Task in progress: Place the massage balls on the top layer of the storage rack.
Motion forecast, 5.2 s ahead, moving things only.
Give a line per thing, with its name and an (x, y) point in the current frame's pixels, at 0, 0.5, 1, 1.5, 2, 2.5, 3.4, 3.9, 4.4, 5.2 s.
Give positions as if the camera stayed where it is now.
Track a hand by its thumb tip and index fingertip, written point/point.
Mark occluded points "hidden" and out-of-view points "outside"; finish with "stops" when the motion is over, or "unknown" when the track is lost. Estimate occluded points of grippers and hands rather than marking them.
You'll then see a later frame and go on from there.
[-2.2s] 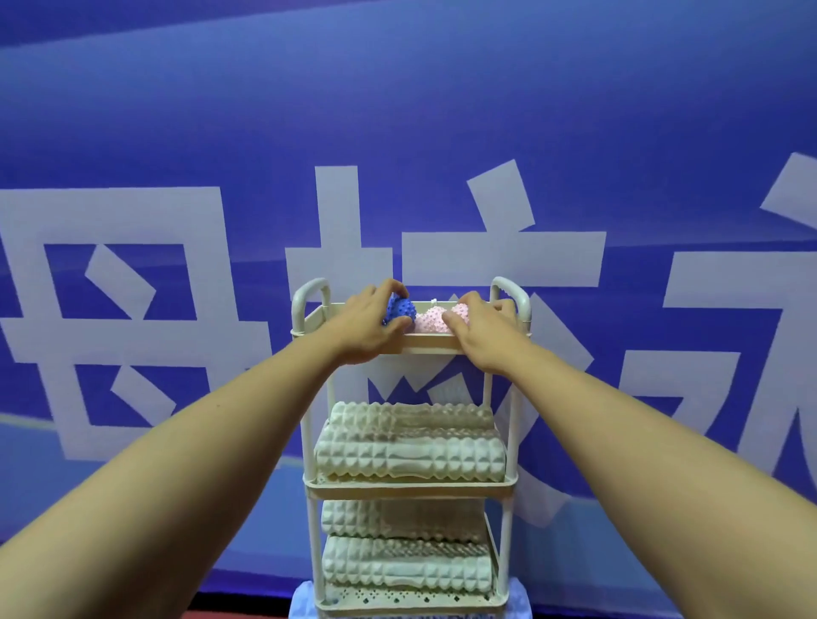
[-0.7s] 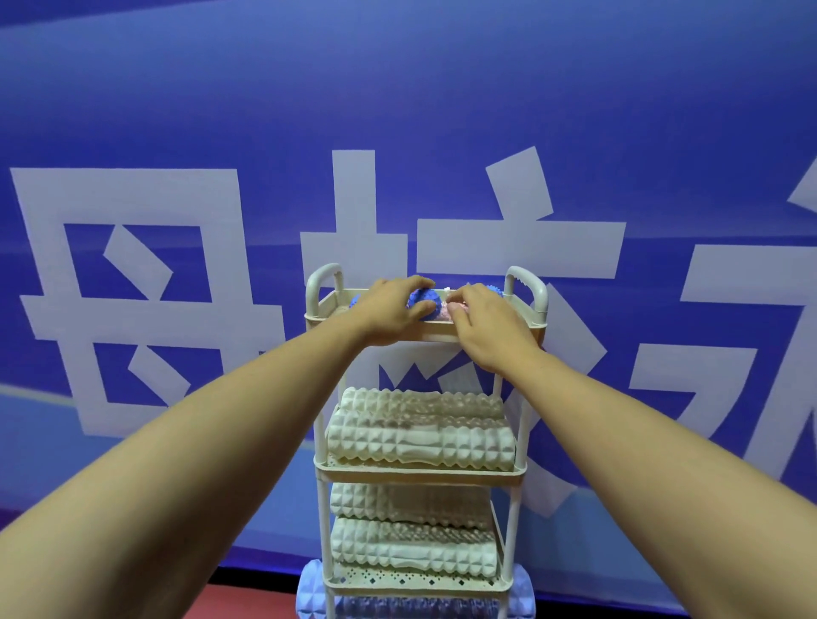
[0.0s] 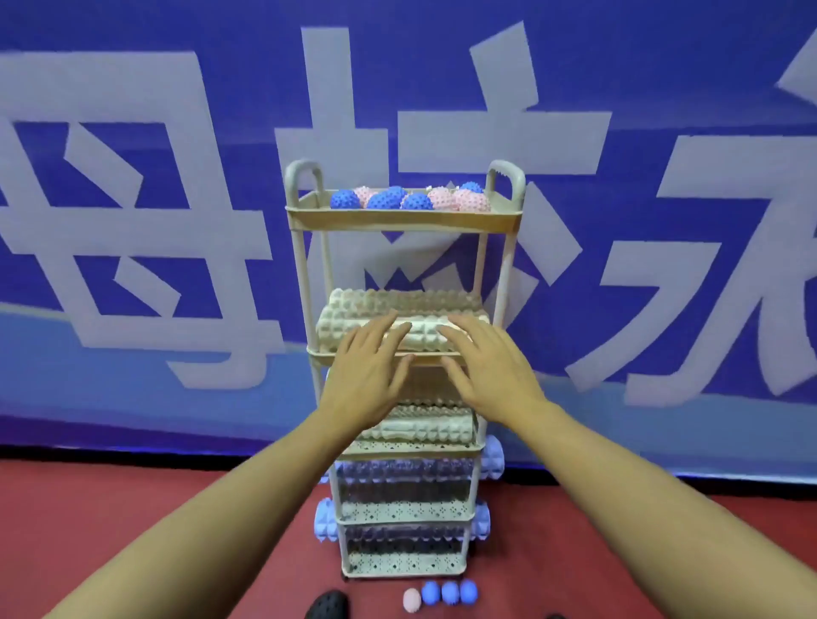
blue spiky massage ball: (451, 592) (451, 592) (451, 592) (451, 599) (462, 597) (480, 470) (428, 178) (403, 185) (400, 187) (421, 162)
blue spiky massage ball: (468, 591) (468, 591) (468, 591) (470, 595) (485, 589) (514, 464) hidden hidden hidden hidden
blue spiky massage ball: hidden outside outside outside (433, 604) (431, 473) (347, 179) (357, 196) (369, 196) (380, 198)
left hand: (410, 355)/(407, 324) (432, 595)/(420, 559) outside/(426, 606) outside (441, 616)/(431, 595) (441, 486)/(432, 457) (356, 182)/(344, 176) (381, 191)/(387, 187) (387, 199)/(379, 197) (391, 195)/(380, 189)
right hand: (446, 357)/(443, 327) (472, 609)/(476, 569) outside/(449, 587) (445, 615)/(455, 596) (458, 609)/(460, 585) (473, 481)/(479, 451) (419, 184)/(428, 165) (394, 183)/(405, 173) (388, 191)/(399, 176) (414, 161)/(420, 145)

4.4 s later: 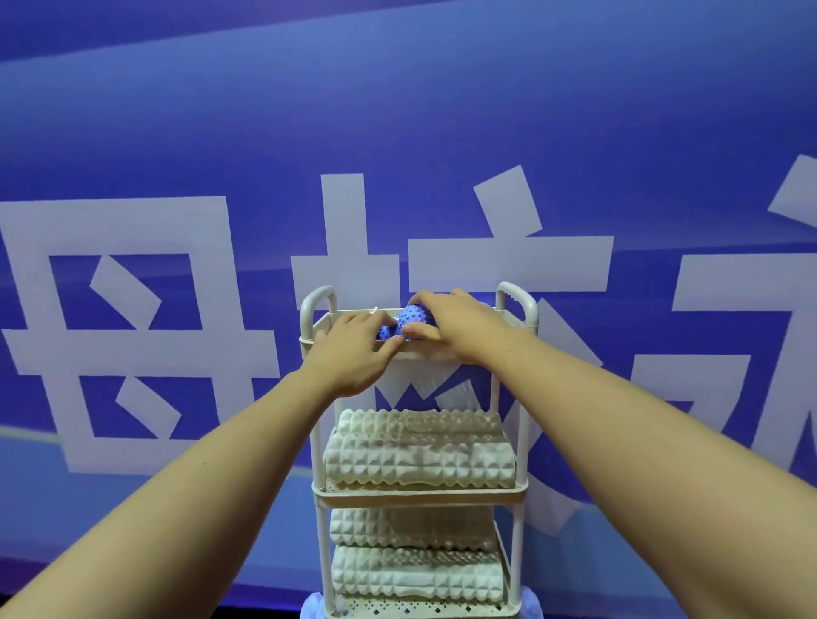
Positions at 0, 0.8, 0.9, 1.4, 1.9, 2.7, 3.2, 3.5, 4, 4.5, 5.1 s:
pink spiky massage ball: outside outside outside outside outside outside outside outside outside (388, 406) (351, 296)
blue spiky massage ball: outside outside outside outside outside outside outside outside outside (501, 415) (488, 295)
blue spiky massage ball: (414, 320) (433, 293) (416, 309) stops
left hand: (400, 333)/(392, 327) (404, 329)/(392, 320) (400, 326)/(389, 316) (399, 333)/(391, 316) (435, 507)/(426, 468) outside outside outside outside (408, 421)/(380, 386) (360, 298)/(344, 279)
right hand: (402, 326)/(412, 307) (427, 293)/(431, 276) (417, 291)/(417, 281) (438, 329)/(444, 326) (496, 491)/(490, 458) outside outside outside outside (484, 439)/(494, 380) (472, 304)/(491, 275)

